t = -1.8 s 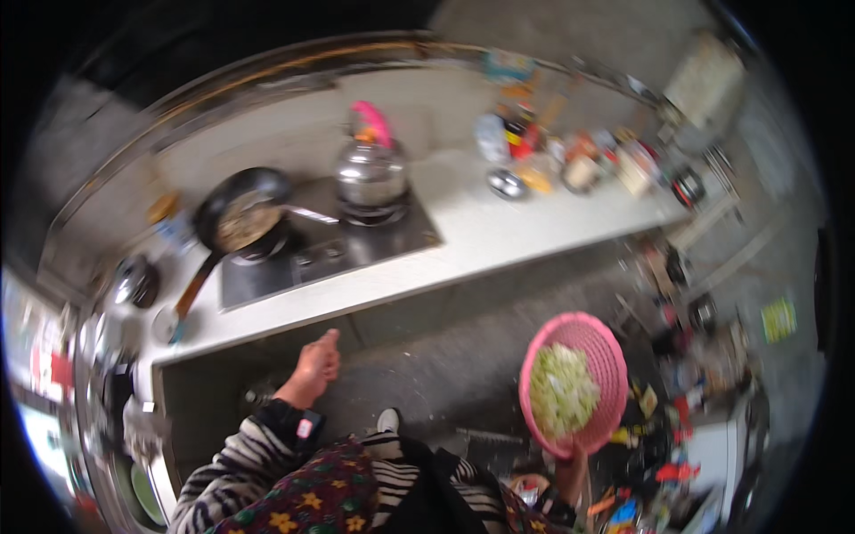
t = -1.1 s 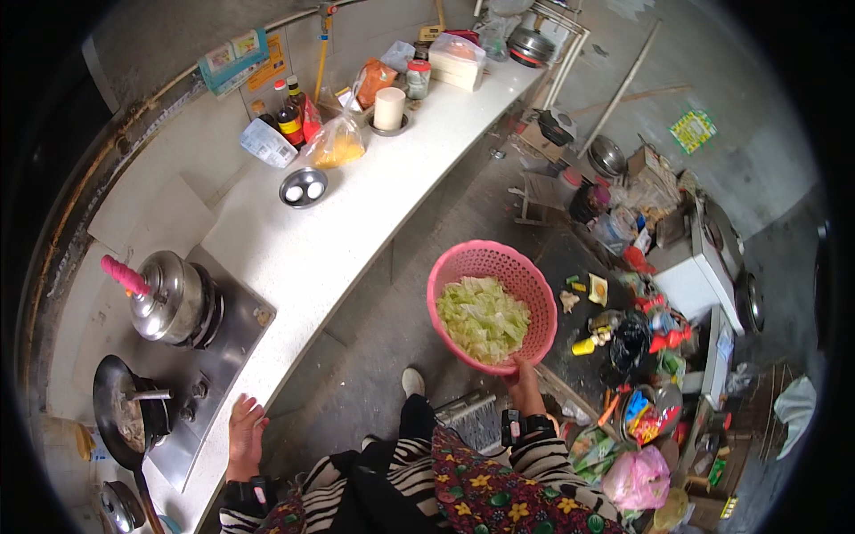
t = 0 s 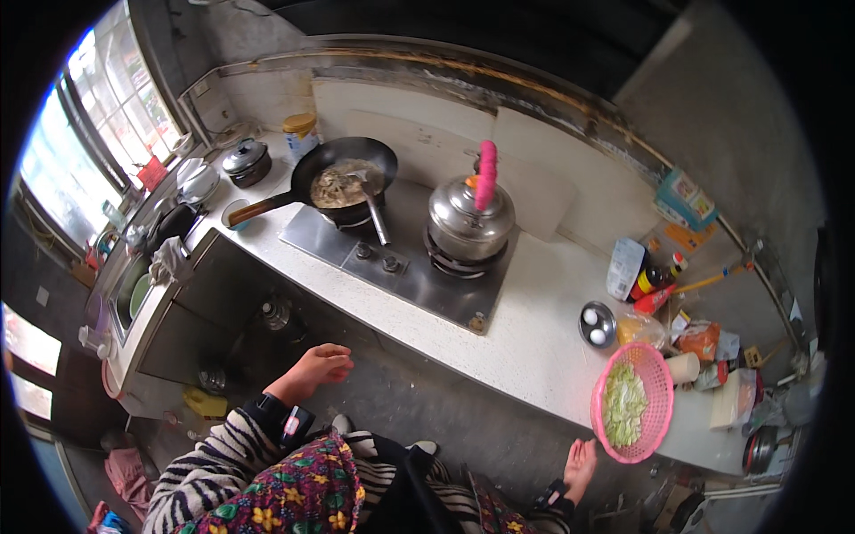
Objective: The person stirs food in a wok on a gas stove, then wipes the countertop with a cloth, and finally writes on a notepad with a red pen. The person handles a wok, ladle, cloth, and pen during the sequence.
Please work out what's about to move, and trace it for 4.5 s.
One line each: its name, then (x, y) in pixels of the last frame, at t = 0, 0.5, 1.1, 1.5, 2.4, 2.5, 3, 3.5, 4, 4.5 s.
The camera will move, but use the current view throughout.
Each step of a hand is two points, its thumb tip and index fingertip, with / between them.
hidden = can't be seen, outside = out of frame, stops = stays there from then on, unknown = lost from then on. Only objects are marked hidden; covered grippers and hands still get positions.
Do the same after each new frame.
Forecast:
left hand: (345, 356)/(350, 354) (255, 320)/(253, 343) (191, 360)/(197, 370) (179, 376)/(184, 380) (188, 382)/(197, 383) (188, 384)/(199, 386) (179, 394)/(188, 409) (185, 383)/(192, 392) (190, 387)/(193, 390) (194, 386)/(196, 386)
right hand: (598, 444)/(586, 441) (550, 461)/(559, 452) (486, 365)/(491, 362) (462, 318)/(462, 327) (455, 299)/(456, 306) (452, 297)/(454, 305) (452, 321)/(453, 325) (468, 338)/(466, 342) (463, 335)/(461, 339) (462, 334)/(460, 338)

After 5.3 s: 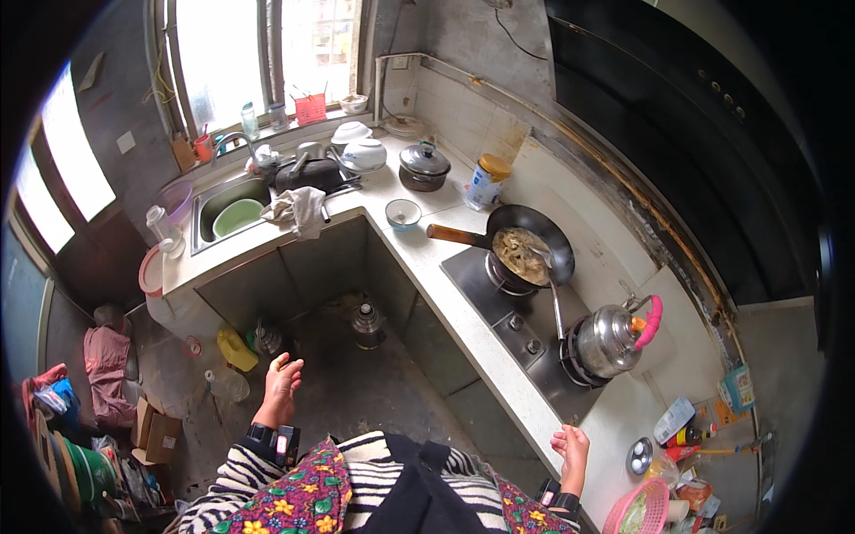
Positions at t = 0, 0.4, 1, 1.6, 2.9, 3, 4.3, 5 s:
left hand: (300, 363)/(288, 354) (291, 368)/(285, 363) (289, 370)/(287, 372) (286, 372)/(286, 396) (262, 297)/(265, 310) (261, 294)/(264, 307) (304, 270)/(304, 269) (395, 236)/(399, 241)
right hand: (567, 426)/(563, 428) (565, 420)/(560, 422) (566, 418)/(558, 426) (573, 423)/(561, 432) (529, 367)/(528, 369) (525, 368)/(525, 369) (556, 335)/(562, 336) (552, 327)/(565, 319)

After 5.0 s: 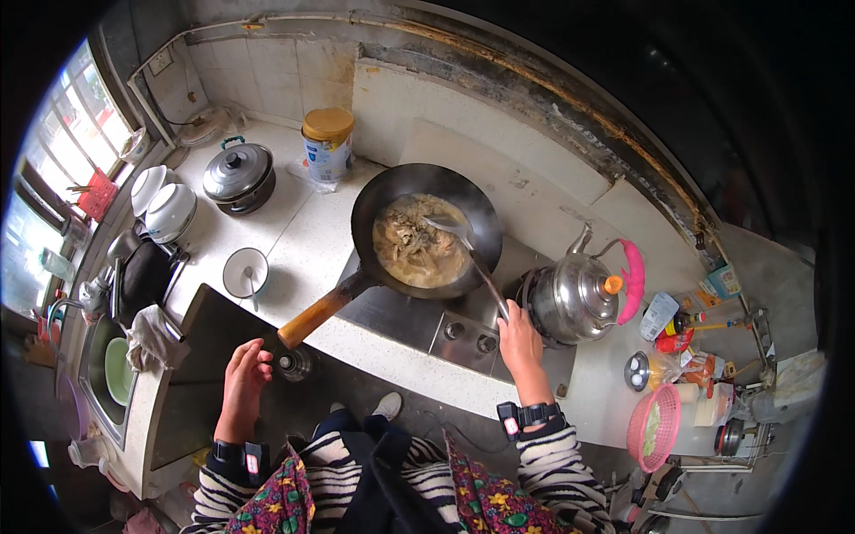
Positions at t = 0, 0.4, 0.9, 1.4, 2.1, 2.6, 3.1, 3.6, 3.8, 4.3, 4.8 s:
metal spatula with dark handle: (478, 264) (491, 268) (475, 273) (450, 267) (451, 281) (449, 285) (464, 281) (473, 274) (473, 273) (490, 276) (488, 272)
left hand: (252, 345)/(261, 340) (308, 315)/(316, 314) (327, 322)/(330, 318) stops
right hand: (501, 322)/(513, 301) (522, 340)/(531, 325) (499, 334)/(508, 318) (483, 331)/(488, 316) (491, 349)/(497, 328) (490, 356)/(497, 333) (494, 347)/(502, 324) (501, 336)/(509, 315) (501, 338)/(510, 317) (550, 357)/(556, 329) (542, 338)/(545, 312)

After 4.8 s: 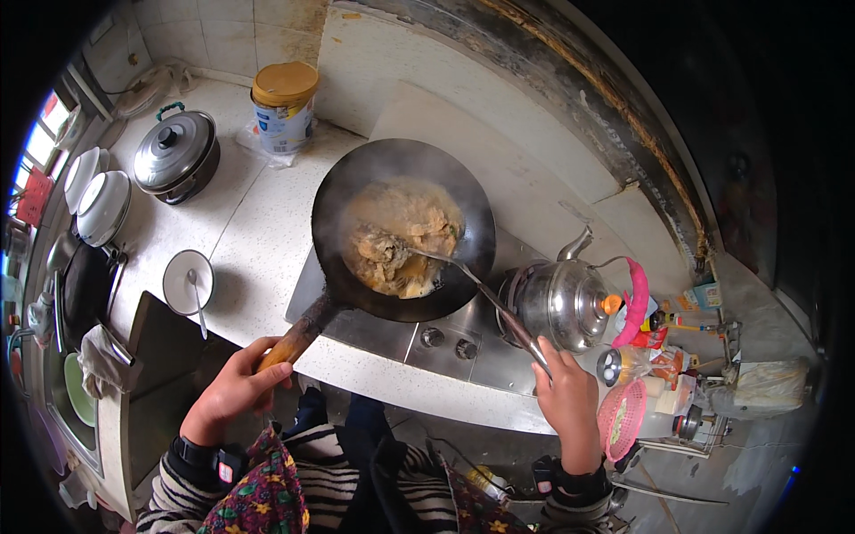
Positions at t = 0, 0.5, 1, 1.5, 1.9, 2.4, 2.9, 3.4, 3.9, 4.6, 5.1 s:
metal spatula with dark handle: (484, 290) (495, 280) (477, 274) (431, 320) (446, 297) (443, 282) (467, 258) (457, 254) (437, 241) (454, 313) (499, 299)
right hand: (537, 368)/(544, 340) (536, 359)/(545, 333) (506, 346)/(516, 323) (488, 395)/(495, 366) (485, 372)/(494, 345) (498, 371)/(502, 341) (510, 357)/(520, 330) (498, 335)/(505, 309) (479, 317)/(486, 289) (513, 395)/(521, 367) (549, 386)/(557, 357)

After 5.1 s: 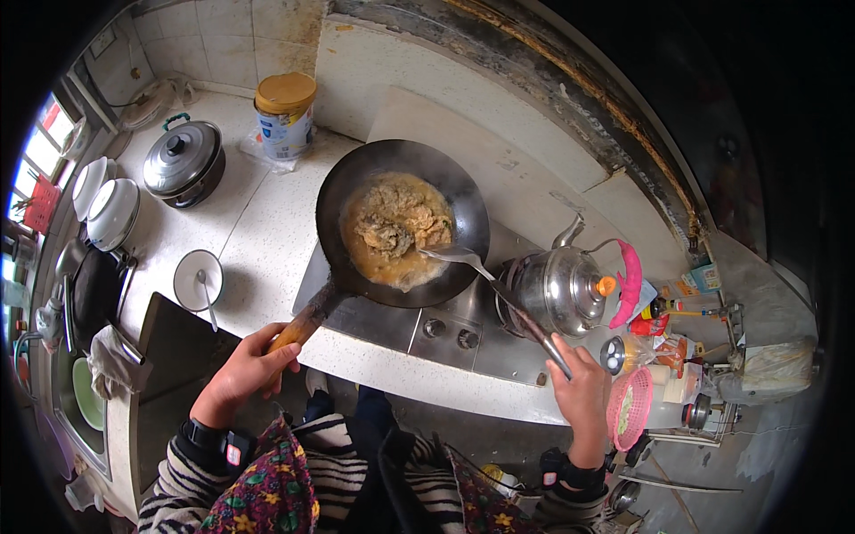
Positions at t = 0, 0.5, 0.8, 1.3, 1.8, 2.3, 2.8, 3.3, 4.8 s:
metal spatula with dark handle: (494, 283) (480, 266) (428, 299) (440, 261) (447, 256) (436, 242) (468, 273) (465, 298) (414, 245)
right hand: (549, 365)/(555, 336) (537, 348)/(542, 319) (478, 366)/(485, 339) (489, 344)/(496, 315) (503, 333)/(508, 305) (485, 314)/(490, 288) (486, 340)/(499, 318) (522, 380)/(529, 352) (465, 320)/(466, 292)

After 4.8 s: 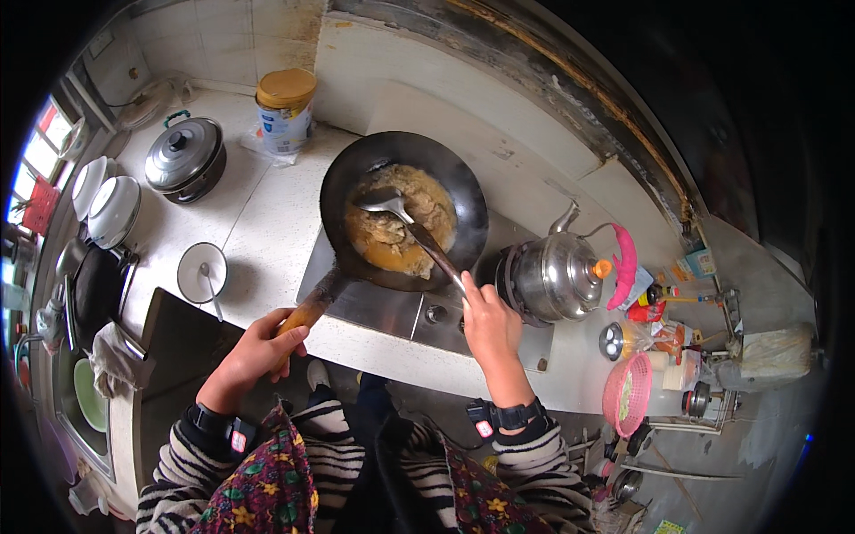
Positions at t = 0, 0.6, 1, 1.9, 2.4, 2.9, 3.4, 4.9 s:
metal spatula with dark handle: (415, 231) (480, 267) (496, 289) (443, 259) (496, 257) (504, 235) (482, 251) (138, 291)
left hand: (305, 329)/(306, 320) (308, 327)/(309, 320) (277, 319)/(283, 309) (273, 446)/(264, 425) (272, 482)/(260, 462) (227, 516)/(221, 498) outside/(209, 523) outside
right hand: (467, 303)/(467, 275) (500, 337)/(513, 319) (560, 357)/(561, 326) (488, 313)/(487, 294) (513, 314)/(522, 290) (514, 322)/(529, 299) (496, 302)/(515, 281) (185, 333)/(176, 313)

